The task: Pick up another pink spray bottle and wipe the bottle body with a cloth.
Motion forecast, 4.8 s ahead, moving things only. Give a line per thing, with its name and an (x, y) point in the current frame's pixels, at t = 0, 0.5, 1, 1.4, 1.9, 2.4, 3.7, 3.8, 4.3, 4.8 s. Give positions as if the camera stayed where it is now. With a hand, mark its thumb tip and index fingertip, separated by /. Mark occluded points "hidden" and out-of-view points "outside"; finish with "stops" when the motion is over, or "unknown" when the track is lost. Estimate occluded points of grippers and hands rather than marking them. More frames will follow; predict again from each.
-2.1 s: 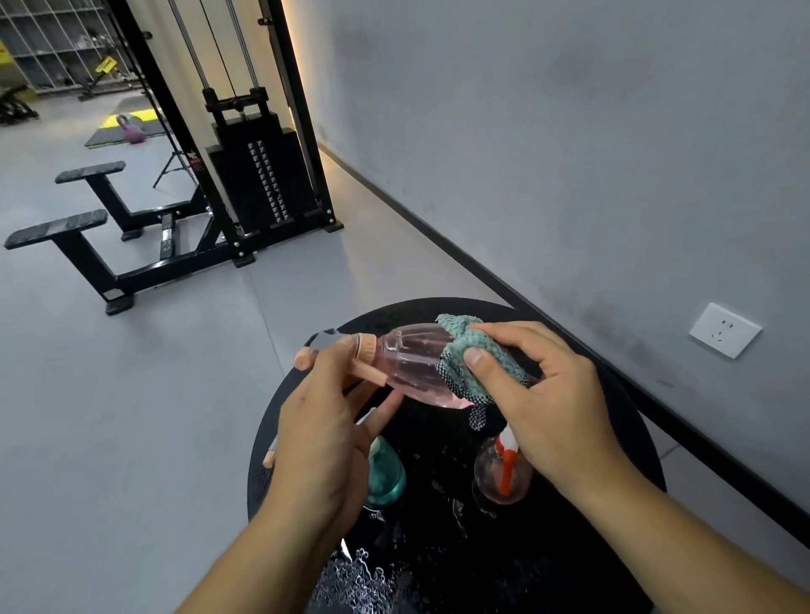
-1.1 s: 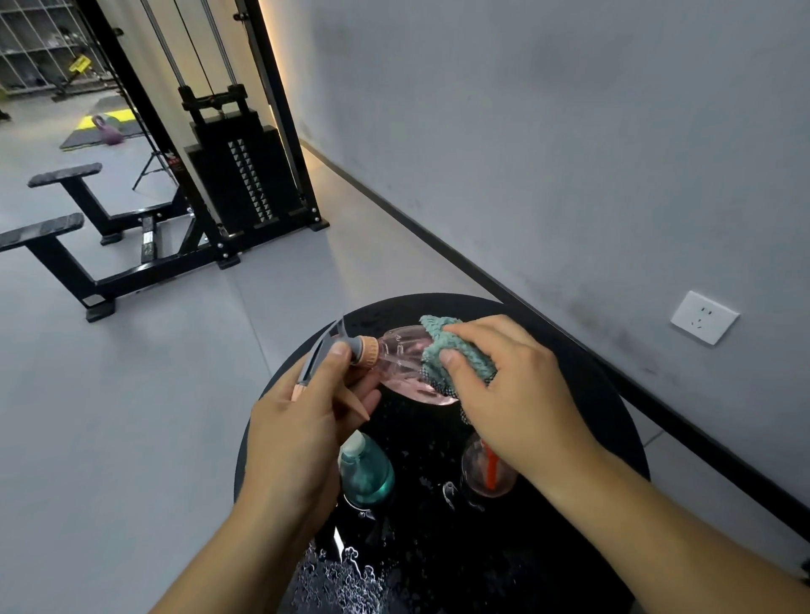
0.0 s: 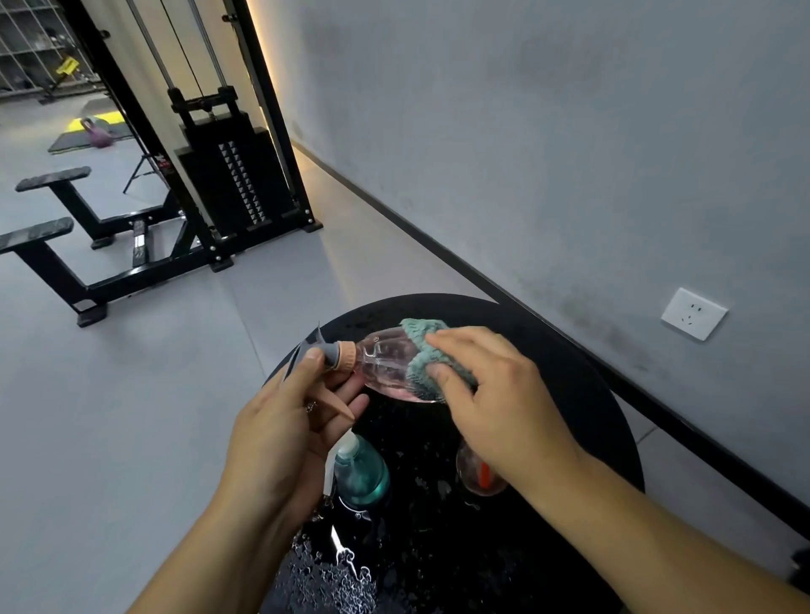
pink spray bottle with grey and peach sprayer: (385, 362) (390, 367) (396, 376) (396, 374) (395, 361) (344, 382) (360, 383) (355, 386) (348, 381) (349, 371)
teal cloth: (432, 357) (423, 362) (420, 365) (421, 365) (448, 356) (388, 393) (399, 378) (385, 385) (392, 380) (397, 379)
left hand: (319, 358)/(343, 357) (334, 362)/(357, 361) (349, 367)/(369, 360) (343, 362)/(366, 357) (326, 343)/(352, 347) (316, 355)/(309, 366) (317, 343)/(319, 352) (327, 346)/(328, 355) (303, 343)/(299, 347) (303, 331)/(330, 352)
right hand: (437, 367)/(430, 332) (430, 371)/(419, 337) (428, 370)/(412, 340) (431, 368)/(416, 336) (449, 357)/(441, 328) (396, 410)/(386, 378) (408, 393)/(395, 362) (391, 397)/(379, 366) (397, 392)/(386, 360) (403, 392)/(395, 361)

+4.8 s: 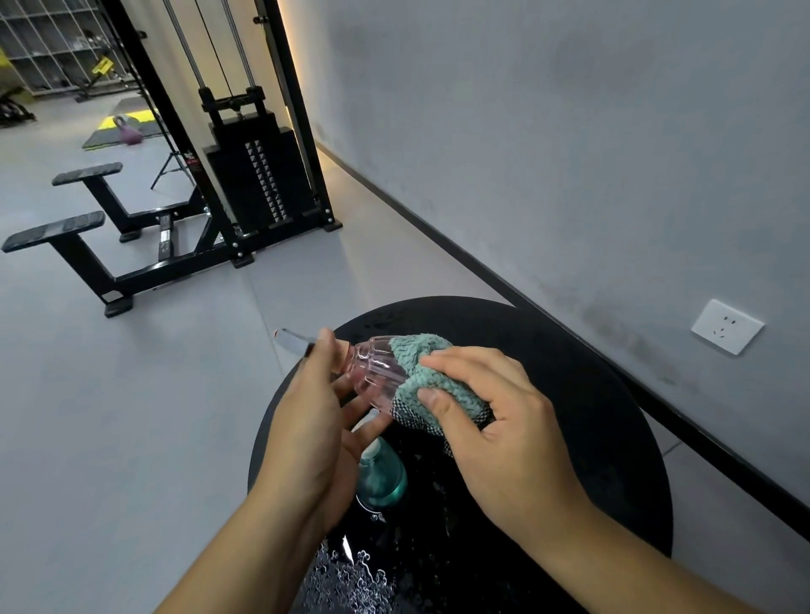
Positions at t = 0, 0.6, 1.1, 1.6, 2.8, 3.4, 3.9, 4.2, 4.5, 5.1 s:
pink spray bottle with grey and peach sprayer: (378, 372) (361, 372) (372, 395) (376, 393) (417, 439) (413, 445) (405, 438) (398, 429) (401, 437) (393, 432)
teal cloth: (428, 382) (471, 363) (485, 357) (489, 357) (460, 339) (425, 342) (450, 340) (449, 357) (452, 370) (461, 378)
left hand: (334, 330)/(360, 352) (315, 327)/(344, 336) (386, 374)/(380, 365) (390, 386)/(389, 371) (444, 490)/(433, 408) (436, 491)/(431, 412) (421, 481)/(418, 406) (416, 465)/(417, 406) (419, 475)/(422, 412) (410, 473)/(415, 412)
right hand: (433, 396)/(426, 363) (474, 364)/(469, 339) (493, 353)/(486, 331) (496, 348)/(491, 326) (477, 359)/(459, 325) (448, 388)/(419, 351) (477, 364)/(452, 332) (464, 378)/(441, 349) (462, 387)/(442, 356) (468, 379)/(448, 352)

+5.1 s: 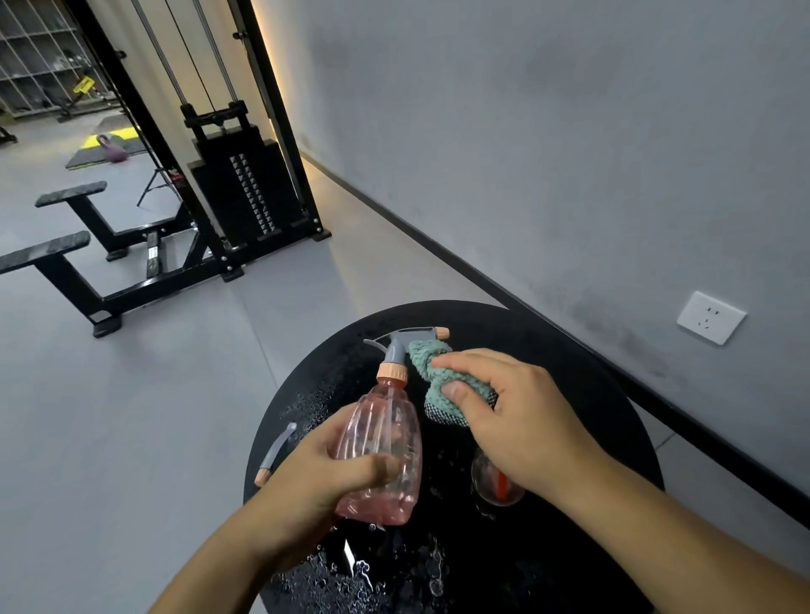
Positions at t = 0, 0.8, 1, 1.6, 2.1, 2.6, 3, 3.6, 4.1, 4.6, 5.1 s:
pink spray bottle with grey and peach sprayer: (382, 441) (396, 457) (381, 434) (389, 435) (393, 431) (394, 430) (400, 431) (391, 419) (390, 407) (391, 399) (403, 397)
teal cloth: (448, 382) (430, 384) (445, 376) (476, 348) (450, 353) (434, 359) (441, 360) (514, 331) (510, 336) stops
left hand: (400, 481)/(404, 419) (414, 505)/(405, 426) (401, 500)/(388, 407) (406, 499)/(391, 394) (410, 496)/(396, 396) (411, 493)/(397, 395) (415, 498)/(403, 399) (425, 466)/(395, 372) (381, 438)/(400, 400) (405, 432)/(403, 399) (390, 404)/(417, 397)
right hand: (455, 383)/(434, 357) (442, 395)/(420, 369) (456, 380)/(435, 355) (486, 348)/(467, 321) (474, 364)/(445, 336) (463, 375)/(434, 347) (469, 373)/(443, 342) (526, 326)/(514, 302) (521, 330)/(508, 307) stops

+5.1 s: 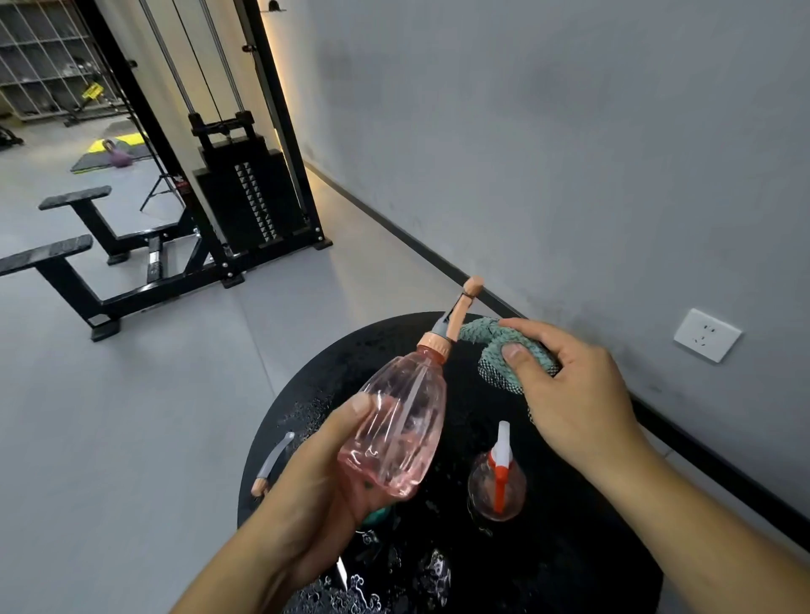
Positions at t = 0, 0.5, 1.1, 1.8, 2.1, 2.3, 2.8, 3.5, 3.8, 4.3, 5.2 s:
pink spray bottle with grey and peach sprayer: (402, 409) (406, 403) (396, 400) (411, 425) (430, 437) (418, 434) (426, 445) (415, 424) (395, 412) (402, 424) (419, 416)
teal cloth: (506, 351) (512, 349) (512, 335) (458, 349) (478, 332) (473, 340) (427, 356) (474, 336) (463, 355) (435, 358) (531, 372)
left hand: (390, 416)/(416, 410) (374, 427)/(416, 400) (380, 403)/(415, 396) (401, 429)/(433, 422) (406, 440)/(444, 427) (399, 430)/(438, 425) (423, 430)/(451, 424) (393, 417)/(432, 424) (378, 408)/(416, 409) (389, 405)/(427, 409) (402, 413)/(434, 414)
right hand: (513, 346)/(501, 321) (517, 342)/(507, 315) (522, 327)/(515, 297) (479, 377)/(456, 348) (495, 353)/(479, 320) (494, 359)/(475, 330) (457, 386)/(431, 352) (498, 352)/(480, 321) (484, 366)/(463, 340) (468, 383)/(435, 360) (545, 371)/(525, 349)

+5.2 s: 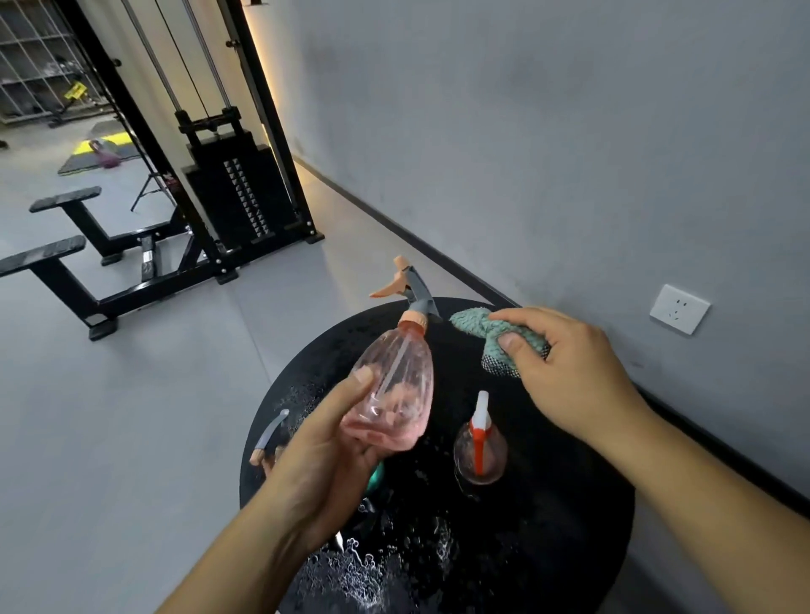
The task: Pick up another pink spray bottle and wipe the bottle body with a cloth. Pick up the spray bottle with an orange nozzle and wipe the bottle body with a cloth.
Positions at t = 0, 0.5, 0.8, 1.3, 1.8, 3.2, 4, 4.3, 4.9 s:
pink spray bottle with grey and peach sprayer: (395, 377) (443, 465) (434, 466) (425, 450) (414, 450) stops
teal cloth: (497, 338) (549, 374) (570, 412) (563, 400) (561, 400) (583, 394) (593, 386) (594, 384) (541, 347)
spray bottle with white head and orange nozzle: (480, 446) (480, 446) (480, 446) (480, 446) (480, 446) (497, 448) (499, 455) (497, 449) (425, 360)
left hand: (379, 374)/(409, 376) (480, 514)/(437, 445) (470, 502)/(427, 445) (451, 474)/(422, 431) (441, 485)/(390, 424) (494, 441)/(489, 420) (501, 429)/(504, 419) (491, 419)/(487, 417) (380, 322)/(385, 322)
right hand: (509, 336)/(492, 317) (564, 370)/(545, 348) (581, 407)/(565, 383) (575, 394)/(559, 373) (574, 394)/(556, 375) (593, 383)/(583, 373) (606, 377)/(597, 367) (607, 372)/(598, 361) (554, 331)/(548, 320)

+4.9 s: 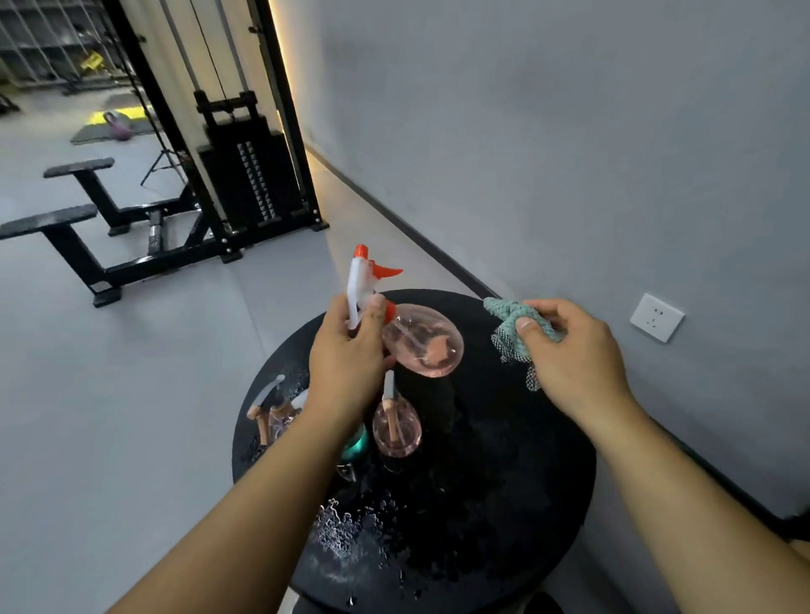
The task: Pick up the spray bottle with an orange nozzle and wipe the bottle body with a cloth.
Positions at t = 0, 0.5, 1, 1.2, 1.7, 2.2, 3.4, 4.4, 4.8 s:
teal cloth: (516, 330) (393, 324) (368, 337) (368, 334) (390, 320) (385, 321) (402, 313) (398, 314) (406, 310)
spray bottle with white head and orange nozzle: (413, 333) (360, 340) (346, 339) (350, 338) (359, 327) (362, 327) (363, 323) (374, 330) (371, 324)
left hand: (376, 295)/(380, 296) (316, 304)/(328, 308) (314, 307)/(329, 309) (320, 305)/(335, 314) (314, 298)/(329, 301) (320, 302)/(336, 305) (310, 298)/(326, 313) (340, 316)/(345, 327) (319, 306)/(333, 316)
right hand: (529, 317)/(525, 307) (396, 313)/(392, 296) (370, 338)/(354, 309) (373, 338)/(357, 310) (396, 317)/(388, 290) (394, 320)/(382, 292) (412, 314)/(401, 288) (402, 318)/(392, 291) (413, 316)/(403, 287)

